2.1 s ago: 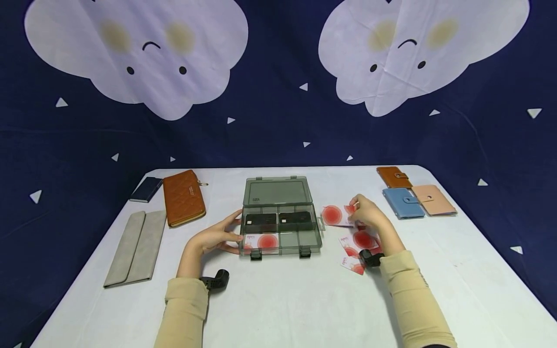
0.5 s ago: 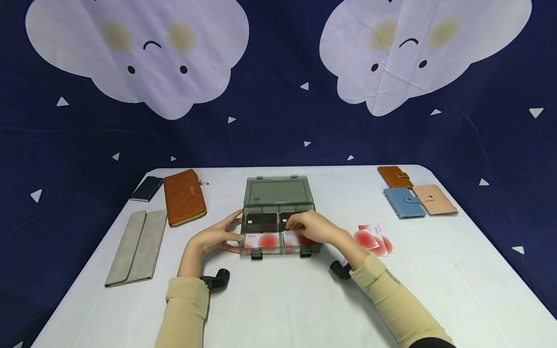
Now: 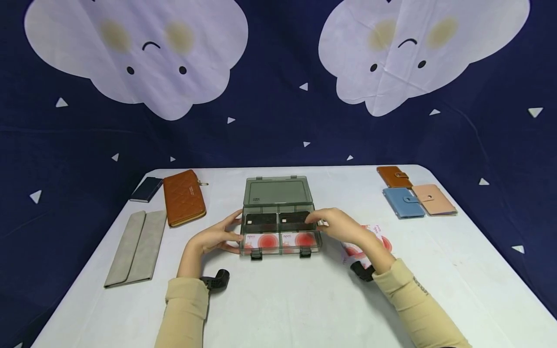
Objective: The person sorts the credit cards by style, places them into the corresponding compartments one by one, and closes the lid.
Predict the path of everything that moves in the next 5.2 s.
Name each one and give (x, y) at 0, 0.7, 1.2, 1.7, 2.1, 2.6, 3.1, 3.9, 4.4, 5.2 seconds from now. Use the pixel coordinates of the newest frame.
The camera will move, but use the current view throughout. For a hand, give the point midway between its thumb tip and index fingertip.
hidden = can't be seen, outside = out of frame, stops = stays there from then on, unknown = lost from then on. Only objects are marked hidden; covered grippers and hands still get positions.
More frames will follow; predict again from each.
red and white credit card: (352, 246) (357, 242) (350, 229) (343, 212) (318, 203) (278, 226) (263, 240) stops
red and white credit card: (350, 260) (350, 260) (350, 260) (350, 260) (350, 260) (350, 260) (350, 260) (350, 260) (348, 248) (347, 243)
right hand: (314, 226) (358, 241) (354, 231) (351, 209) (325, 202) (288, 219) (276, 232) (305, 219) (344, 244) (347, 240)

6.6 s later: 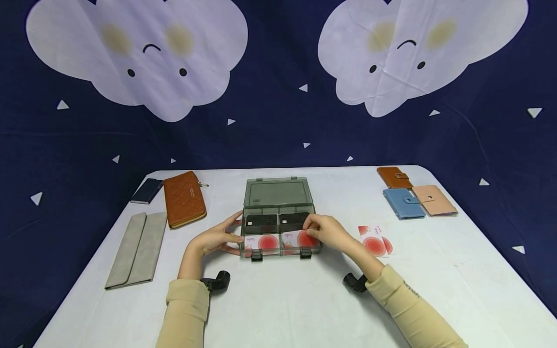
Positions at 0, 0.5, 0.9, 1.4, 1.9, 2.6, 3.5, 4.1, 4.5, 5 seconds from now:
red and white credit card: (372, 241) (372, 241) (369, 237) (365, 234) (346, 227) (333, 211) (265, 241) stops
red and white credit card: (386, 244) (386, 244) (386, 244) (386, 244) (386, 244) (386, 244) (386, 244) (386, 244) (386, 244) (344, 224)
right hand: (306, 232) (307, 234) (342, 226) (362, 238) (348, 224) (336, 208) (279, 231) (273, 237) (291, 221) (343, 222)

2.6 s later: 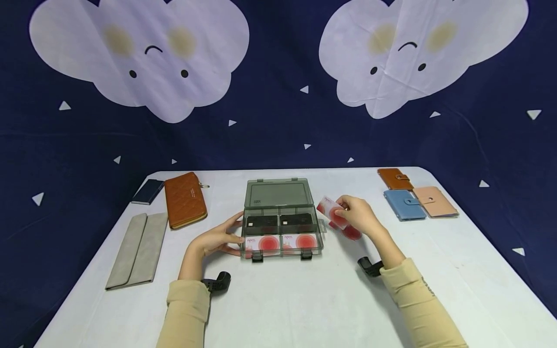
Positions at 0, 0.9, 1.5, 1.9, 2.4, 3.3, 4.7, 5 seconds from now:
red and white credit card: (333, 213) (266, 242) stops
red and white credit card: (350, 231) (350, 231) (350, 231) (350, 231) (345, 226) (346, 225) (301, 241) (301, 241)
right hand: (337, 209) (280, 232) (274, 238) (291, 222) (344, 223) (356, 228) (310, 234) (312, 223)

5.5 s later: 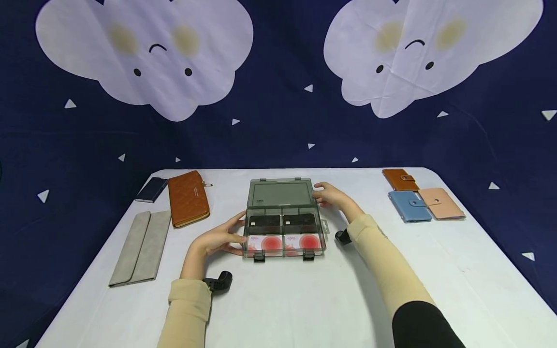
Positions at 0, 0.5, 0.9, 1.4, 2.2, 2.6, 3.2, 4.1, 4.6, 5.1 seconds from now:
translucent gray plastic box with hinged lid: (283, 218) (283, 212) (283, 214) (284, 230) (285, 230) (285, 231) (285, 230) (284, 230) (284, 231) hidden
right hand: (313, 190) (313, 186) (316, 176) (312, 219) (307, 263) (304, 259) (305, 248) (309, 245) (310, 246) unknown

